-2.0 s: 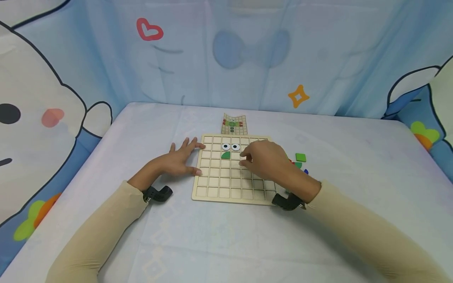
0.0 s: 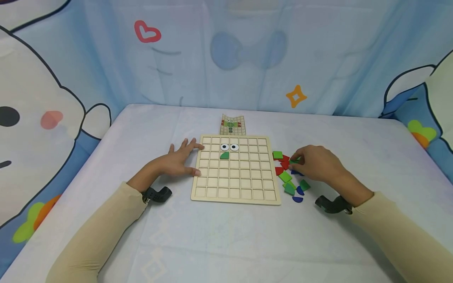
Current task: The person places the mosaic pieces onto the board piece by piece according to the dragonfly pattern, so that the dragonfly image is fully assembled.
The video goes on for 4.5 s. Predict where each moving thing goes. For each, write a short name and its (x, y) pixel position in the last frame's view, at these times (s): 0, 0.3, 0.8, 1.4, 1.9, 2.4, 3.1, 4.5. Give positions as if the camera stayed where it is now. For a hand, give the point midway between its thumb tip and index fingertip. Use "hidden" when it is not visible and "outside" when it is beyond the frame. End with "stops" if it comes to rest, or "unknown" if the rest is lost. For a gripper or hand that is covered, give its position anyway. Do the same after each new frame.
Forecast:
dark green quarter-circle tile: (294, 162) (294, 162) (294, 162) (292, 161) (294, 161) (288, 158) (247, 160) (233, 154)
right hand: (302, 164) (301, 164) (303, 161) (302, 163) (303, 163) (295, 160) (255, 163) (243, 157)

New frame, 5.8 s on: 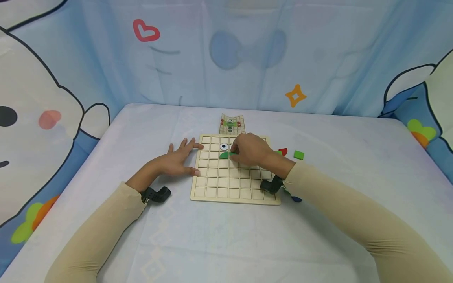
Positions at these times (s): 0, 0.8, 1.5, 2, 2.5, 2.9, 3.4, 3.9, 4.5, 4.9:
light green square tile: (289, 184) (289, 184) (289, 184) (289, 184) (289, 184) (289, 184) (292, 183) (295, 182) stops
right hand: (244, 156) (247, 159) (277, 187) (297, 185) (298, 189) (297, 188) (298, 180) (295, 185) (297, 182) (298, 182)

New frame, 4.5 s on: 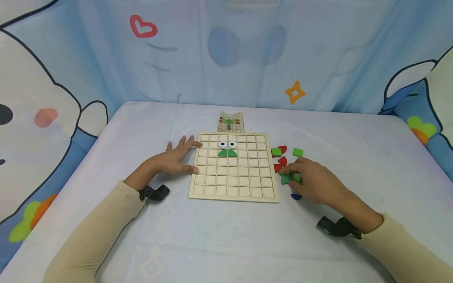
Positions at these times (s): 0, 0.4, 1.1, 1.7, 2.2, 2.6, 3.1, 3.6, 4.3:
dark green quarter-circle tile: (285, 179) (285, 180) (285, 181) (282, 184) (282, 184) (282, 184) (282, 185) (285, 187) (290, 200)
right hand: (296, 180) (297, 180) (298, 186) (297, 193) (294, 184) (292, 185) (291, 187) (294, 188) (296, 183)

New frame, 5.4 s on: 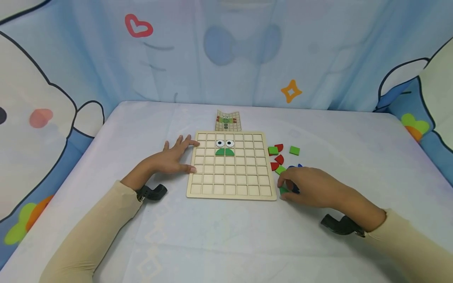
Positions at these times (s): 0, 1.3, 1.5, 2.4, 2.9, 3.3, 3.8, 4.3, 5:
dark green quarter-circle tile: (284, 189) (283, 186) (282, 186) (284, 185) (281, 176) (256, 167) (233, 156) stops
right hand: (292, 192) (291, 189) (290, 189) (292, 188) (289, 179) (265, 170) (242, 160) stops

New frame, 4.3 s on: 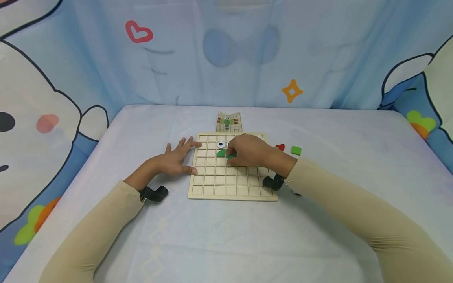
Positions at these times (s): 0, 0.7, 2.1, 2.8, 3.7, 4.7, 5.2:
right hand: (240, 161) (240, 162) (255, 159) (310, 175) (312, 179) (312, 183) (315, 183)

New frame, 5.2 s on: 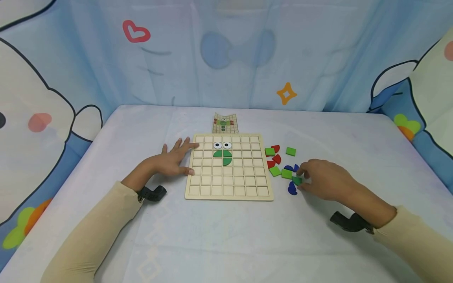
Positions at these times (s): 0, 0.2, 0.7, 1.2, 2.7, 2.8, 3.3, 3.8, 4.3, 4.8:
dark green quarter-circle tile: (297, 180) (297, 180) (298, 181) (279, 171) (217, 160) stops
right hand: (310, 182) (311, 183) (310, 184) (292, 176) (234, 163) (233, 163) (232, 164) (237, 160) (268, 147) (281, 146)

